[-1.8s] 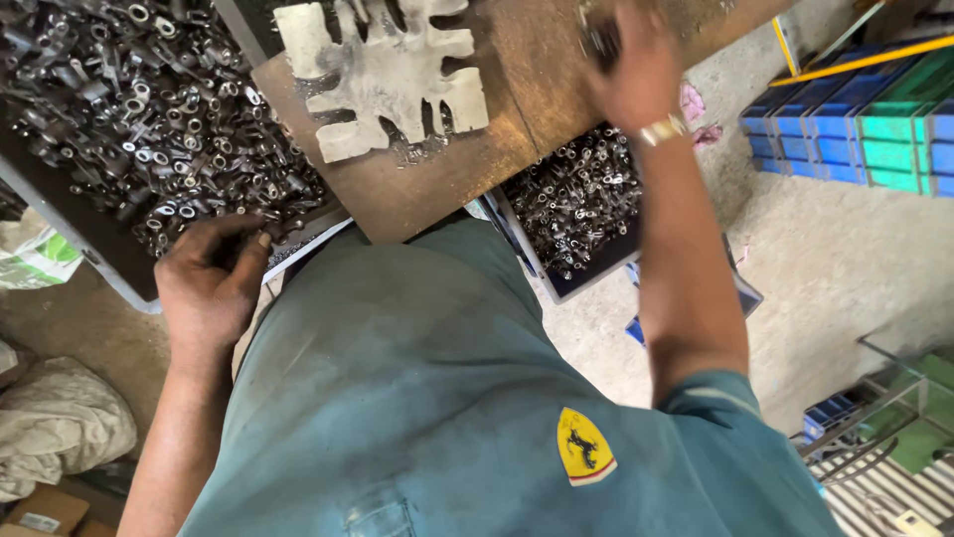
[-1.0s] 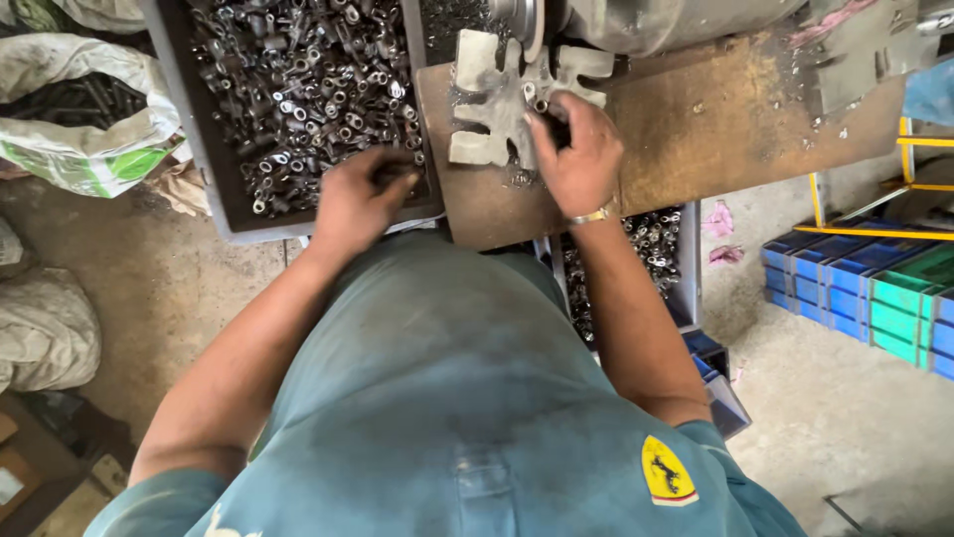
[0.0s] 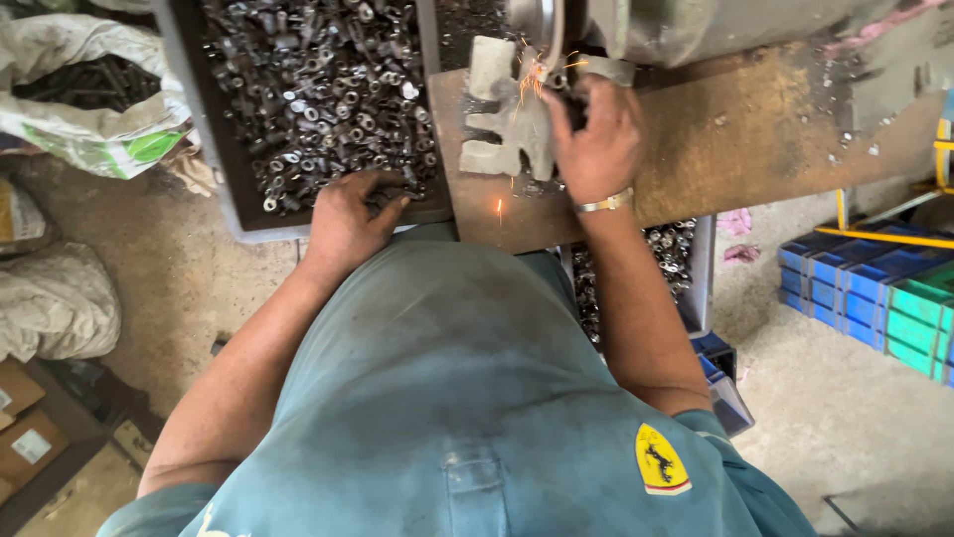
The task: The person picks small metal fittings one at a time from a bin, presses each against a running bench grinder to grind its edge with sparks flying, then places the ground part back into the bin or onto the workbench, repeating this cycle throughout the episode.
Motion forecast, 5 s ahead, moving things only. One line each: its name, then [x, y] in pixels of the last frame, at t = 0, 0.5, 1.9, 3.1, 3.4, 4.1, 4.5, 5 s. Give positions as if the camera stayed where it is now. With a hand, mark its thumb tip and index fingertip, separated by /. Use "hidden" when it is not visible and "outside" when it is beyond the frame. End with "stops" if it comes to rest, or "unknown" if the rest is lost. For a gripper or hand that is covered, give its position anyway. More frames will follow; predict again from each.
small metal fitting: [558, 87] [556, 109] [706, 157] stops
small metal fitting: [383, 197] hidden [562, 84] [714, 115] stops
small metal fitting: hidden hidden [379, 197] [478, 185] [519, 152] [569, 87] [611, 133] [663, 118]
small metal fitting: hidden hidden hidden hidden hidden hidden [307, 183] [535, 145]
left hand: [405, 201]/[398, 180] [349, 45]/[321, 6] [401, 198]/[397, 180] [469, 163]/[461, 173] [442, 176]/[430, 161] [290, 186]/[281, 171] [321, 181]/[314, 159] [445, 180]/[446, 126]
right hand: [548, 92]/[582, 88] [555, 114]/[581, 110] [541, 89]/[578, 86] [481, 211]/[503, 176] [510, 158]/[533, 143] [553, 87]/[588, 83] [577, 115]/[609, 108] [517, 151]/[544, 128]

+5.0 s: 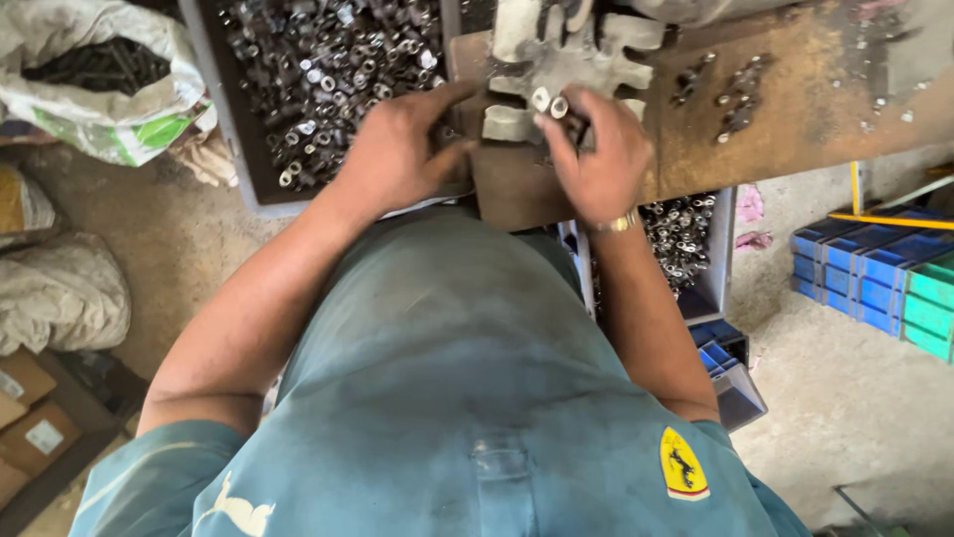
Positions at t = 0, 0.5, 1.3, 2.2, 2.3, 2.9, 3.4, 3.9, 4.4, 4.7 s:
small metal fitting: [558, 113] [577, 60] [678, 69] hidden hidden hidden hidden hidden hidden hidden
small metal fitting: hidden hidden [412, 158] [580, 66] [581, 65] [557, 57] [702, 38] stops
small metal fitting: hidden hidden hidden hidden hidden [313, 127] [495, 167] [581, 68] [593, 53] [572, 81]
left hand: [464, 151]/[466, 95] [405, 176]/[399, 167] [421, 158]/[411, 148] [333, 153]/[329, 132] [325, 153]/[328, 129] [333, 149]/[339, 124] [481, 175]/[494, 146] [399, 161]/[389, 132] [389, 172]/[375, 154] [368, 110]/[366, 99]
right hand: [538, 121]/[567, 95] [560, 58]/[594, 53] [613, 103]/[648, 91] [567, 67]/[596, 60] [569, 64]/[601, 57] [547, 67]/[576, 56] [498, 188]/[516, 157] [567, 66]/[596, 65] [571, 50]/[604, 44] [566, 78]/[586, 77]

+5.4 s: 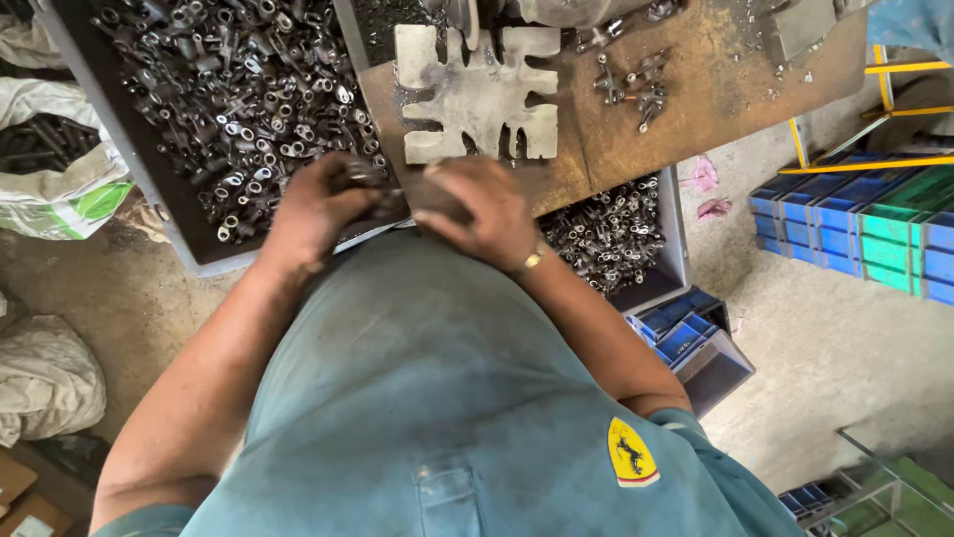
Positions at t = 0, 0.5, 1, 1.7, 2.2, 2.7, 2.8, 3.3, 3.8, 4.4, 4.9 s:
small metal fitting: [373, 179] [481, 107] [437, 153] [494, 77] [502, 64] [561, 90] [590, 53] hidden hidden hidden hidden
small metal fitting: hidden hidden hidden hidden hidden [302, 171] [340, 173] [496, 105] [490, 89] [504, 69] [578, 83]
left hand: [372, 191]/[375, 172] [415, 179]/[419, 168] [418, 163]/[421, 142] [332, 148]/[314, 136] [301, 152]/[256, 136] [320, 173]/[309, 147] [357, 182]/[355, 150] [396, 161]/[391, 119] [258, 147]/[248, 121] [256, 144]/[248, 123] [288, 161]/[265, 129]
right hand: [432, 205]/[447, 171] [473, 115]/[494, 89] [444, 163]/[451, 133] [477, 83]/[506, 63] [488, 71]/[524, 59] [528, 93]/[556, 83] [516, 129]/[541, 109] [482, 112]/[501, 91] [477, 90]/[502, 87] [485, 70]/[513, 63] [553, 106]/[574, 95]

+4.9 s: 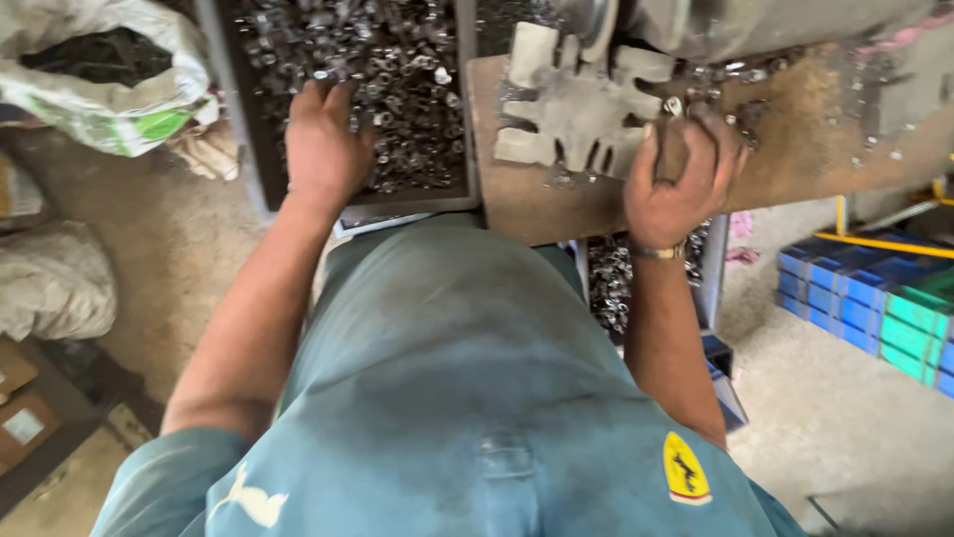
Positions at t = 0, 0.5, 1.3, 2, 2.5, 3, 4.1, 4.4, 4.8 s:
small metal fitting: hidden hidden [585, 115] [600, 74] [683, 135] [669, 133] [669, 133] hidden hidden
left hand: [363, 126]/[350, 92] [360, 135]/[359, 113] [380, 139]/[373, 110] [339, 125]/[319, 97] [327, 114]/[315, 88] [331, 112]/[320, 107] [355, 169]/[339, 155] [351, 171]/[337, 158] [376, 152]/[361, 142]
right hand: [641, 130]/[668, 125] [546, 171]/[556, 168] [573, 121]/[598, 102] [583, 74]/[617, 73] [651, 109]/[680, 103] [582, 145]/[596, 143] [568, 86]/[598, 83] [580, 84]/[615, 82] [566, 87]/[596, 82]

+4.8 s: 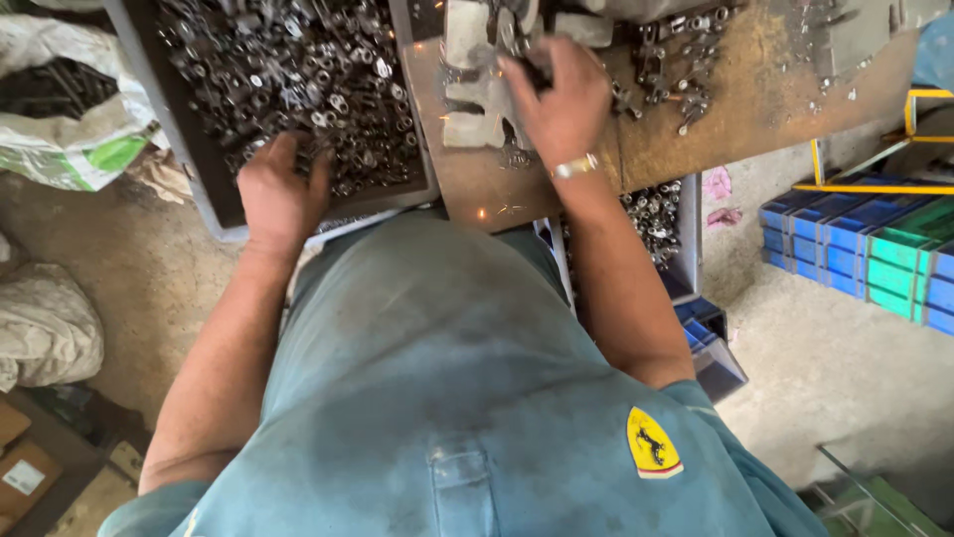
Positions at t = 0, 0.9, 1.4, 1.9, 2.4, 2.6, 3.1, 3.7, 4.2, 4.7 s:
small metal fitting: hidden [558, 100] [522, 111] [529, 80] [541, 53] [541, 50] [521, 85] hidden hidden hidden
small metal fitting: hidden [357, 149] [357, 168] [366, 177] [367, 180] [363, 181] [404, 170] [465, 154] [534, 69] [546, 51]
left hand: [331, 155]/[314, 146] [380, 155]/[379, 133] [378, 175]/[373, 155] [386, 185]/[381, 163] [381, 192]/[377, 168] [376, 192]/[365, 170] [277, 64]/[285, 27] [455, 159]/[461, 124] [373, 135]/[360, 111] [331, 103]/[316, 72]
right hand: [513, 65]/[542, 56] [556, 96]/[572, 94] [506, 104]/[529, 81] [512, 79]/[538, 59] [523, 58]/[561, 52] [523, 51]/[554, 44] [526, 98]/[545, 97] [447, 178]/[466, 137] [514, 72]/[548, 53] [528, 51]/[566, 42]

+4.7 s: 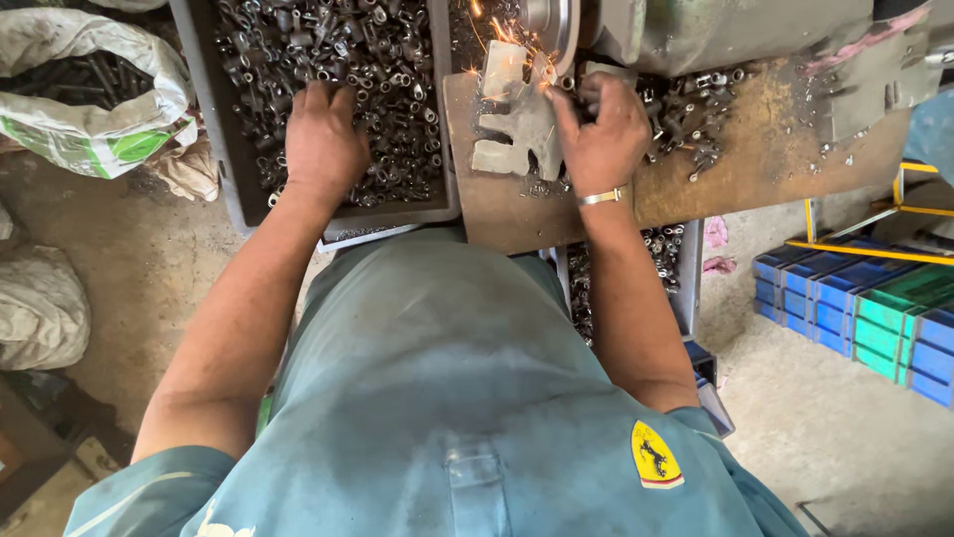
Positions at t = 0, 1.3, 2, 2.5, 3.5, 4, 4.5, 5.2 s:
small metal fitting: hidden [560, 99] [549, 83] [639, 108] hidden hidden hidden hidden
small metal fitting: hidden hidden hidden [376, 146] [568, 101] [550, 105] [640, 112] [630, 105]
small metal fitting: hidden hidden hidden hidden hidden hidden [369, 130] [559, 121]
left hand: [363, 120]/[353, 90] [388, 170]/[378, 151] [356, 123]/[329, 99] [406, 147]/[389, 132] [428, 191]/[427, 173] [414, 181]/[415, 158] [398, 137]/[393, 115] [415, 180]/[406, 148]
right hand: [554, 91]/[591, 87] [544, 101]/[575, 100] [539, 97]/[567, 93] [563, 166]/[593, 143] [551, 100]/[583, 99] [539, 103]/[565, 104] [610, 137]/[634, 134] [550, 125]/[574, 109]

